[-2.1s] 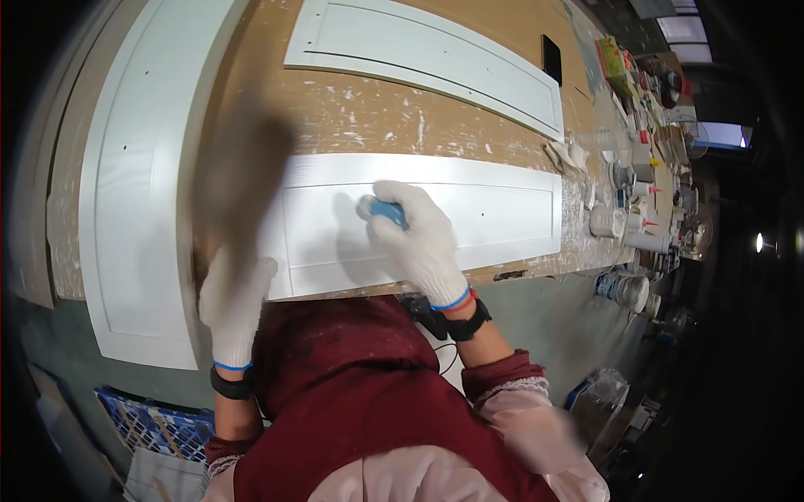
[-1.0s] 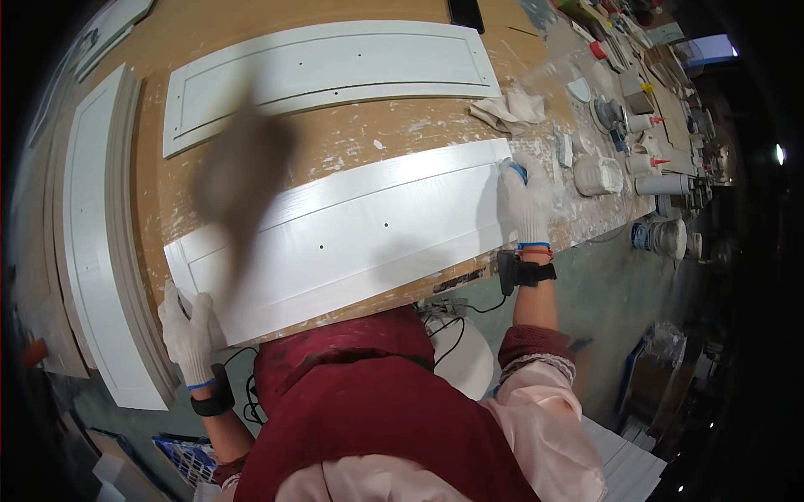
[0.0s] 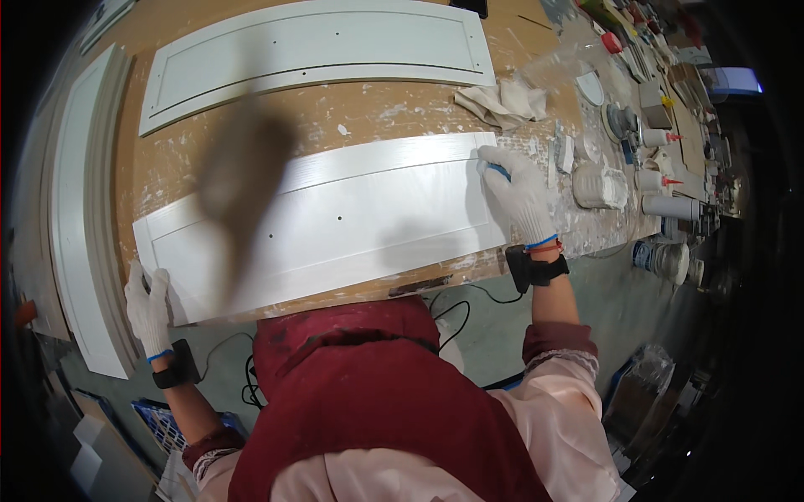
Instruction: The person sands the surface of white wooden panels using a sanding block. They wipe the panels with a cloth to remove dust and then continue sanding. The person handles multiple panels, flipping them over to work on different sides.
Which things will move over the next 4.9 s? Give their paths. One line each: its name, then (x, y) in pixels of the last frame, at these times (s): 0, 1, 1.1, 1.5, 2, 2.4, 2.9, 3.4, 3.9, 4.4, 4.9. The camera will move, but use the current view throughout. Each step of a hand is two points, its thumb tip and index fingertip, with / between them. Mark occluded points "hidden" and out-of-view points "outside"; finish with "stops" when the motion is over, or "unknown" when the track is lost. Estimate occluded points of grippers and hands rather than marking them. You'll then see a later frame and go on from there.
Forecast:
blue sanding block: (498, 171) (498, 168) (500, 179) (508, 232) (503, 229) (503, 233) (504, 162) (494, 150) (494, 151) (499, 142) (499, 133)
right hand: (488, 171)/(486, 156) (487, 167)/(481, 152) (491, 179)/(481, 164) (502, 233)/(489, 214) (498, 229)/(484, 213) (498, 233)/(485, 217) (495, 165)/(491, 147) (484, 150)/(481, 133) (482, 148)/(481, 133) (489, 140)/(487, 123) (489, 130)/(485, 115)

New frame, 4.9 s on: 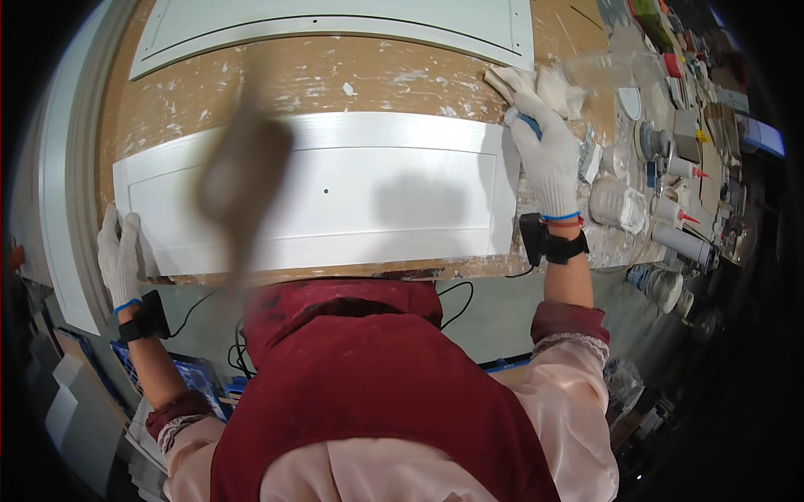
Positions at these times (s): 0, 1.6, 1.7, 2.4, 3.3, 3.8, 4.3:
white wooden panel: (299, 193) (310, 176) (312, 176) (317, 177) (303, 186) (279, 199) (278, 199)
blue sanding block: (526, 123) (490, 234) (488, 234) (479, 235) (341, 243) (379, 240) (414, 229)
left hand: (129, 216)/(112, 206) (143, 228)/(121, 210) (143, 228)/(121, 210) (147, 227)/(124, 207) (148, 241)/(130, 211) (147, 234)/(131, 200) (144, 239)/(129, 205)
right hand: (516, 117)/(515, 100) (478, 226)/(495, 212) (476, 226)/(493, 212) (462, 225)/(481, 213) (325, 238)/(342, 215) (356, 243)/(382, 213) (393, 226)/(426, 206)

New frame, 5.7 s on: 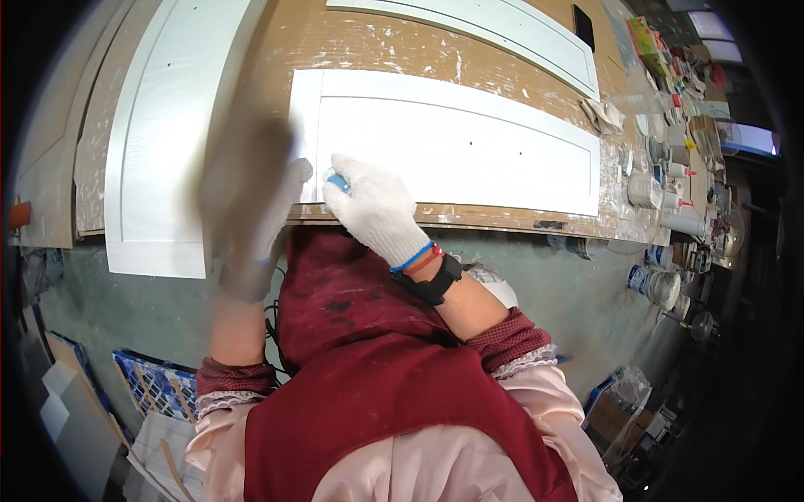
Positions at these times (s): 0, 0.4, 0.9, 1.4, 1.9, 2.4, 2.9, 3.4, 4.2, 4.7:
white wooden panel: (496, 148) (495, 148) (484, 149) (450, 150) (407, 152) (389, 152) (406, 159) (436, 155) (444, 157) (457, 152)
blue sanding block: (338, 183) (366, 181) (492, 206) (566, 228) (578, 229) (596, 228) (604, 217) (610, 206) stops
off-white cloth: (603, 115) (603, 115) (603, 115) (603, 115) (603, 115) (603, 115) (603, 115) (590, 111) (587, 178) (528, 155)
left hand: (303, 168)/(280, 129) (301, 170)/(284, 134) (301, 163)/(264, 131) (292, 156)/(250, 127) (265, 156)/(228, 135) (256, 157)/(220, 142) (268, 158)/(230, 141) (284, 140)/(246, 121) (284, 135)/(243, 132) (292, 131)/(246, 126)
right hand: (330, 185)/(335, 170) (361, 185)/(364, 161) (478, 208)/(485, 187) (549, 230)/(561, 210) (565, 232)/(572, 214) (582, 230)/(590, 213) (605, 191)/(614, 171) (584, 115)/(588, 99) (582, 208)/(573, 198) (526, 195)/(520, 186)

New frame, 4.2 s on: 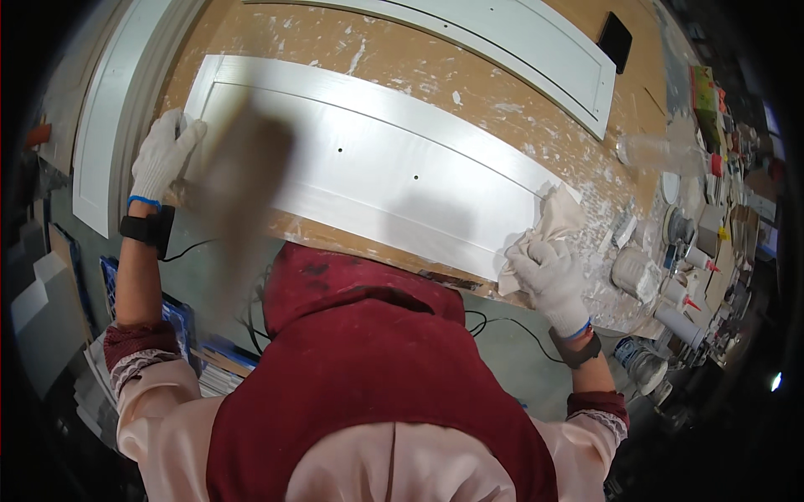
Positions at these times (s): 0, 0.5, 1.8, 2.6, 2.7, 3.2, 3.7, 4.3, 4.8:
white wooden panel: (378, 163) (389, 161) (400, 159) (386, 162) (372, 157) (398, 152) (398, 153) (396, 163) (386, 162)
off-white cloth: (544, 235) (445, 184) (469, 193) (452, 186) (378, 163) (450, 166) (500, 275) (356, 209) (328, 244)
left hand: (198, 126)/(179, 116) (204, 123)/(180, 111) (210, 120)/(187, 116) (198, 120)/(191, 128) (199, 116)/(194, 126) (208, 112)/(189, 114) (209, 118)/(189, 119) (204, 123)/(185, 109) (198, 121)/(178, 109)
right hand: (524, 271)/(514, 255) (429, 235)/(424, 220) (452, 236)/(445, 229) (451, 240)/(441, 230) (385, 215)/(379, 208) (462, 175)/(489, 178) (513, 274)/(521, 234) (352, 230)/(349, 218) (319, 225)/(321, 219)

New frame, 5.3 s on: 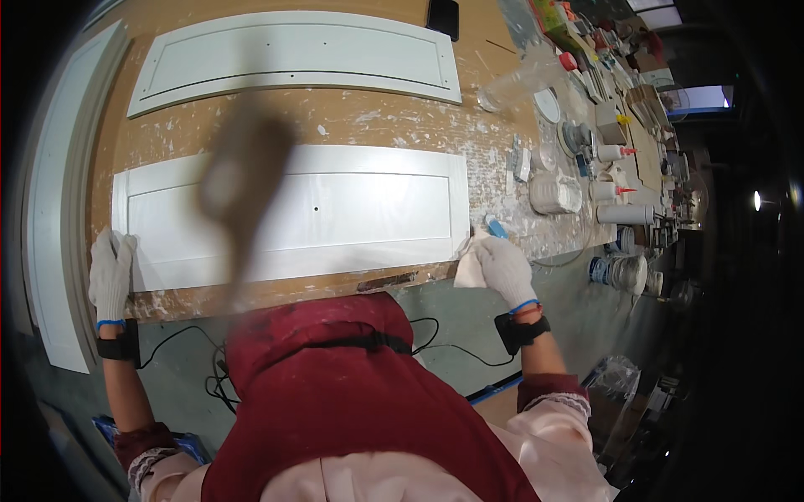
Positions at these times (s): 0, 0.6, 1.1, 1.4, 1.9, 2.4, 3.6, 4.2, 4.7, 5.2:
white wooden panel: (286, 211) (283, 231) (281, 239) (278, 248) (281, 243) (285, 225) (331, 201) (335, 200) (331, 194) (289, 202)
off-white cloth: (471, 262) (457, 244) (459, 239) (459, 264) (458, 205) (460, 204) (447, 162) (447, 166) (451, 155) (439, 171)
left hand: (125, 239)/(103, 227) (122, 237)/(103, 206) (118, 233)/(101, 204) (116, 238)/(102, 208) (118, 233)/(102, 206) (118, 233)/(104, 206) (368, 145)/(369, 133) (366, 150)/(372, 132) (369, 147)/(376, 130) (376, 149)/(381, 135)
right hand: (475, 246)/(479, 248) (459, 222)/(458, 223) (458, 217)/(458, 214) (460, 243)/(458, 239) (457, 185)/(457, 182) (458, 181)/(458, 179) (448, 131)/(449, 131) (446, 136)/(448, 136) (450, 129)/(451, 129) (437, 139)/(441, 141)

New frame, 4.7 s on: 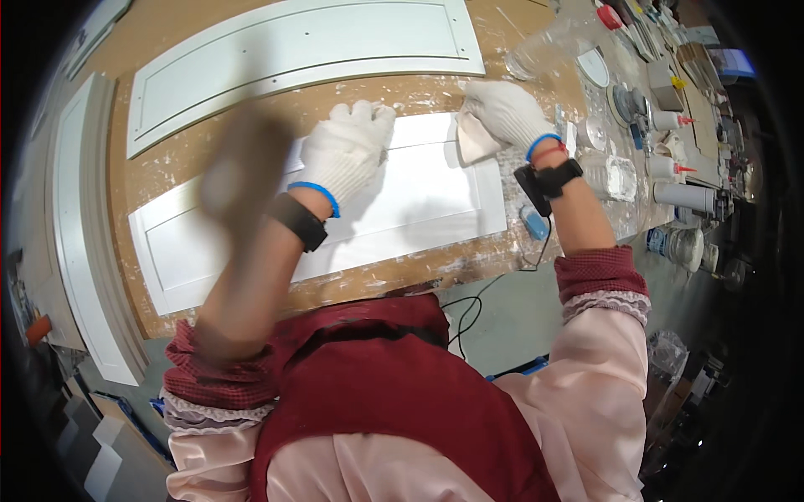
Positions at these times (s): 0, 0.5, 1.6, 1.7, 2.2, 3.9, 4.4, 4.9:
white wooden panel: (337, 203) (300, 211) (258, 236) (261, 233) (264, 193) (274, 229) (276, 214) (265, 209)
off-white cloth: (475, 136) (462, 155) (213, 232) (210, 237) (195, 319) (194, 255) (200, 320) (196, 327)
left hand: (372, 145)/(377, 124) (381, 144)/(385, 126) (263, 275)/(257, 253) (261, 271)/(257, 249) (298, 264)/(284, 237) (286, 266)/(286, 250) (274, 249)/(287, 243) (267, 245)/(274, 254)
right hand: (468, 105)/(471, 104) (455, 119)/(461, 119) (183, 218)/(195, 202) (181, 223)/(192, 207) (177, 300)/(174, 294) (168, 236)/(176, 222) (180, 298)/(184, 291) (177, 307)/(182, 298)

